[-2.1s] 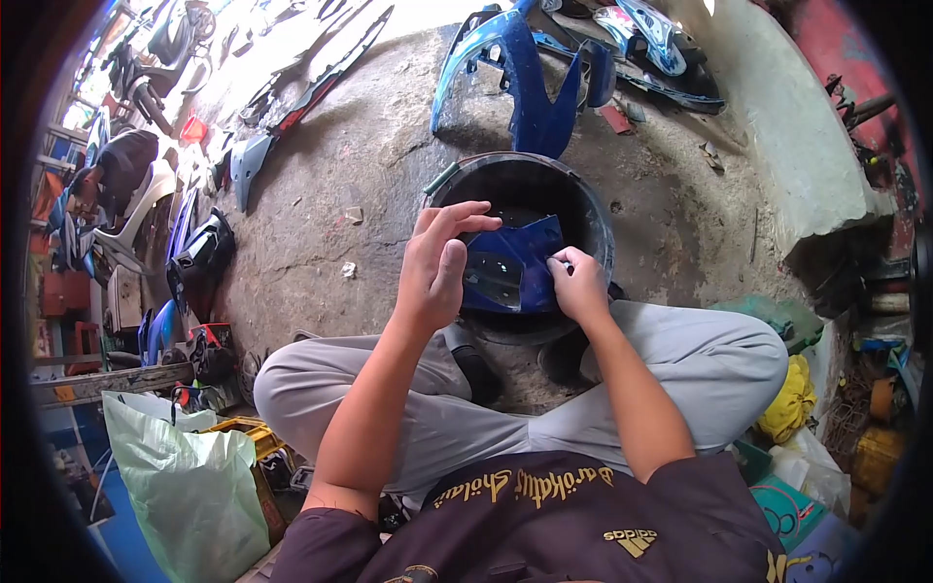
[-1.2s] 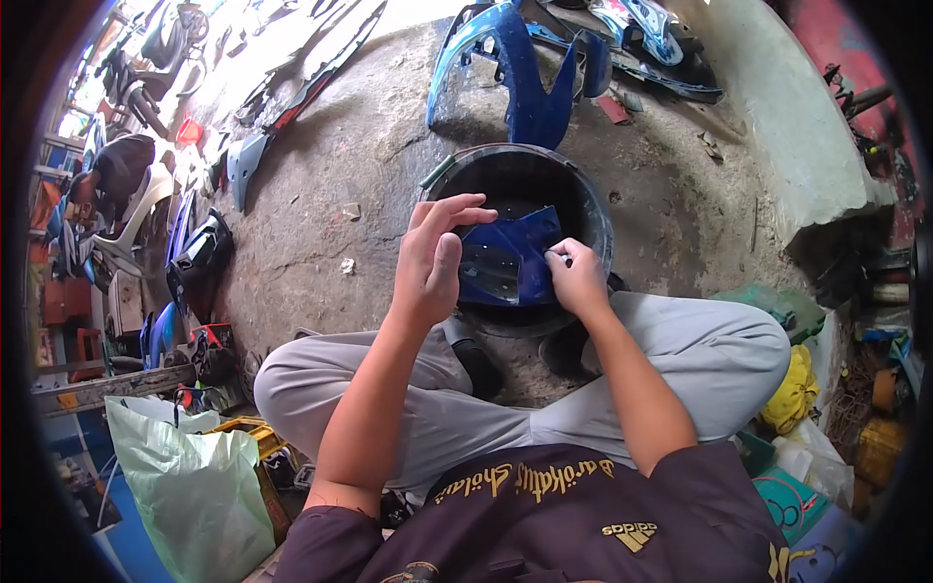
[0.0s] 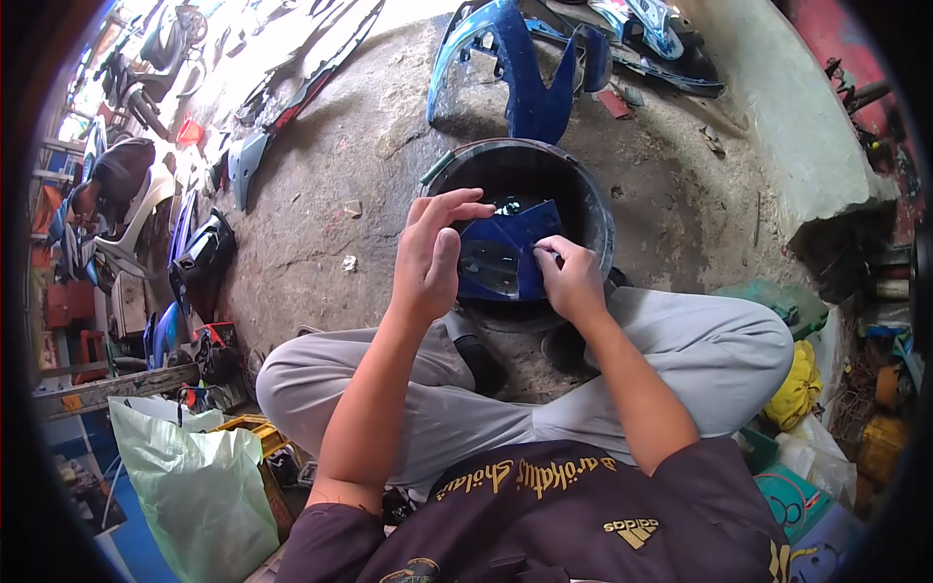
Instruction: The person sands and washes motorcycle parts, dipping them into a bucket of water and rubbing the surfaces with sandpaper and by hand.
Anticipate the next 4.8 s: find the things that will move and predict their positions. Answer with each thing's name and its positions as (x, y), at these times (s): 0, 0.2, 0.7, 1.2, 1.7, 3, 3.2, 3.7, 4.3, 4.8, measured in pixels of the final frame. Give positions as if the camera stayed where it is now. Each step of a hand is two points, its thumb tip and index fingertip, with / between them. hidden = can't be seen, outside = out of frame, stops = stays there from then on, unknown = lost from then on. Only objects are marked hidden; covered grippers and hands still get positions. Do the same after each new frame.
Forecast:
blue motorcycle headlight cowl: (507, 252) (511, 253) (511, 256) (509, 259) (516, 277) (509, 191) (509, 192) (507, 208) stops
small dark folded sandpaper: (555, 257) (563, 255) (565, 252) (556, 257) (562, 253) (560, 165) (558, 171) (551, 171) (571, 153) (531, 171)
left hand: (457, 226)/(477, 189) (461, 230)/(479, 190) (463, 229)/(479, 191) (471, 228)/(477, 188) (511, 280)/(512, 215) (508, 122)/(522, 112) (511, 128)/(522, 117) (507, 133)/(526, 125) (487, 143)/(509, 121) (504, 131)/(513, 100)
right hand: (544, 245)/(543, 245) (550, 245)/(549, 245) (552, 245)/(553, 245) (540, 246)/(540, 241) (542, 253)/(541, 245) (544, 174)/(542, 172) (543, 177)/(542, 174) (537, 182)/(538, 175) (561, 164)/(563, 155) (520, 182)/(525, 169)

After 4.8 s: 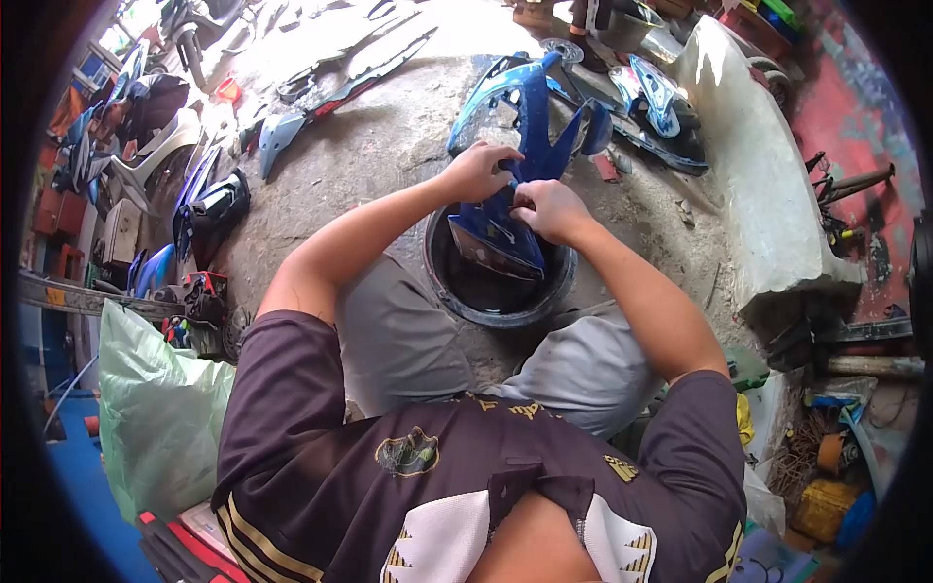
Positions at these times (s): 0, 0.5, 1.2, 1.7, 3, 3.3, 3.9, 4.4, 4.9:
blue motorcycle headlight cowl: (499, 230) (503, 233) (510, 241) (498, 242) (501, 249) (502, 251) (515, 242) (518, 240) (524, 237)
small dark folded sandpaper: (523, 206) (532, 210) (541, 209) (531, 233) (538, 226) (538, 233) (561, 234) (536, 226) (544, 224)
left hand: (511, 174)/(523, 153) (512, 154)/(523, 157) (544, 170)/(555, 166) (548, 177)/(564, 177) (545, 177)/(560, 181) (545, 180)/(561, 184) (528, 201)/(531, 186) (510, 222)/(516, 191) (531, 208)/(523, 189)
right hand: (514, 211)/(519, 203) (518, 216)/(520, 216) (522, 217)/(532, 226) (510, 226)/(520, 233) (520, 220)/(530, 239) (521, 223)/(530, 245) (544, 225)/(552, 221) (537, 234)/(532, 222) (549, 230)/(545, 214)

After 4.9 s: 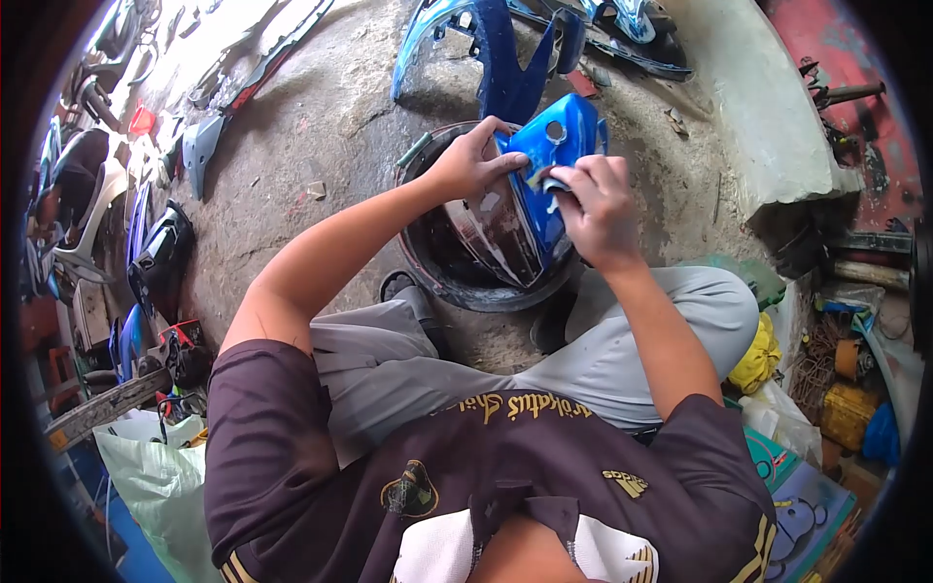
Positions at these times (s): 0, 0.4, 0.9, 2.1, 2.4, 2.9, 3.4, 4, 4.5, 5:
blue motorcycle headlight cowl: (525, 197) (539, 110) (491, 102) (483, 129) (484, 127) (488, 127) (504, 125) (521, 134) (512, 129) (513, 132)
small dark folded sandpaper: (557, 184) (629, 153) (544, 230) hidden hidden (516, 245) (579, 177) (544, 182) (525, 200) (538, 186)
left hand: (528, 160)/(508, 134) (542, 66)/(529, 69) (479, 54)/(480, 68) (453, 101)/(434, 97) (454, 117)/(429, 95) (466, 130)/(428, 95) (493, 127)/(453, 78) (498, 143)/(519, 101) (489, 164)/(507, 109) (486, 193)/(513, 123)
right hand: (563, 189)/(556, 170) (615, 158)/(614, 153) (550, 235)/(541, 227) (483, 263)/(489, 258) (484, 266)/(491, 262) (525, 267)/(507, 235) (572, 181)/(566, 168) (547, 194)/(548, 187) (533, 202)/(527, 198) (552, 199)/(538, 191)

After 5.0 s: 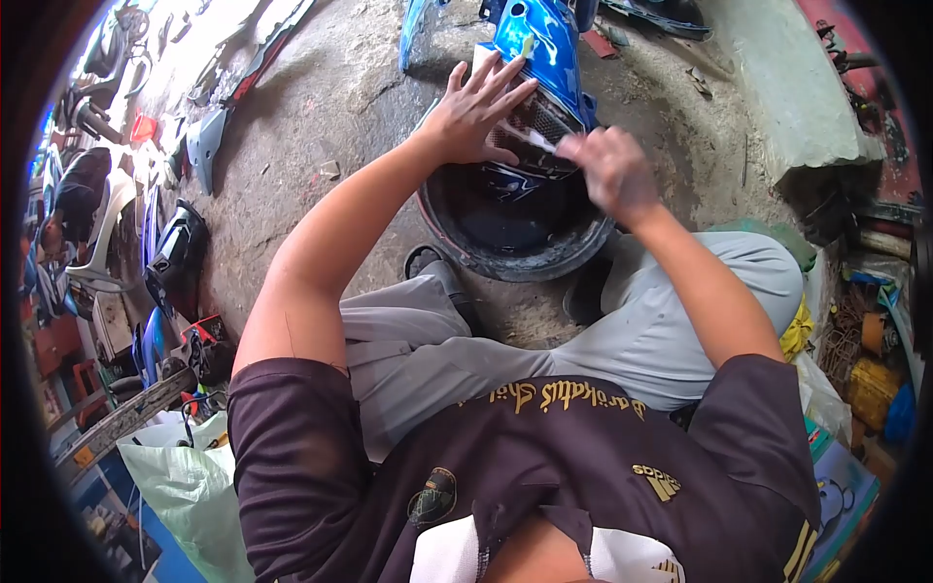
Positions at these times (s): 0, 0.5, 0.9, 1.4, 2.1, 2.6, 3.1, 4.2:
small dark folded sandpaper: (569, 146) (586, 122) (561, 154) (568, 145) (539, 222) hidden hidden hidden
right hand: (585, 160)/(569, 151) (594, 139)/(578, 126) (572, 172)/(556, 157) (574, 159)/(558, 147) (547, 236)/(538, 223) (517, 218)/(517, 212) (508, 226)/(509, 228) (578, 126)/(581, 101)

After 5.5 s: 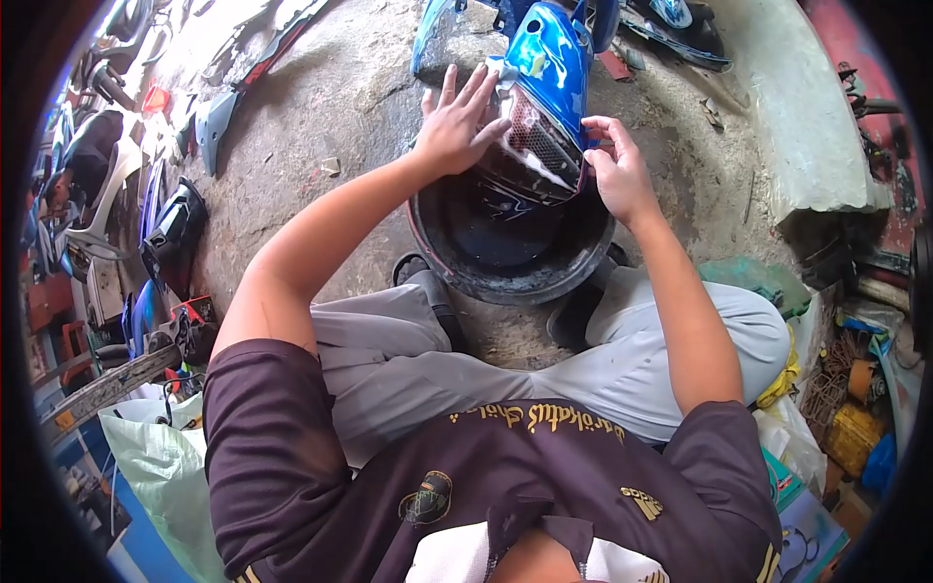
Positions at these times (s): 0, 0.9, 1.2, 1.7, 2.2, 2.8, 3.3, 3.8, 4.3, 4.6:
pale blue-grey scrubbing pad: (491, 73) (546, 67) (586, 82) (557, 21) (531, 7) (521, 127) (545, 155) (557, 170) (523, 175) (486, 167)
left hand: (511, 127)/(494, 71) (556, 119)/(546, 60) (565, 139)/(584, 75) (566, 59)/(557, 16) (545, 20)/(520, 5) (521, 187)/(547, 126) (534, 227)/(552, 155) (537, 232)/(556, 162) (492, 222)/(528, 191) (486, 230)/(490, 169)

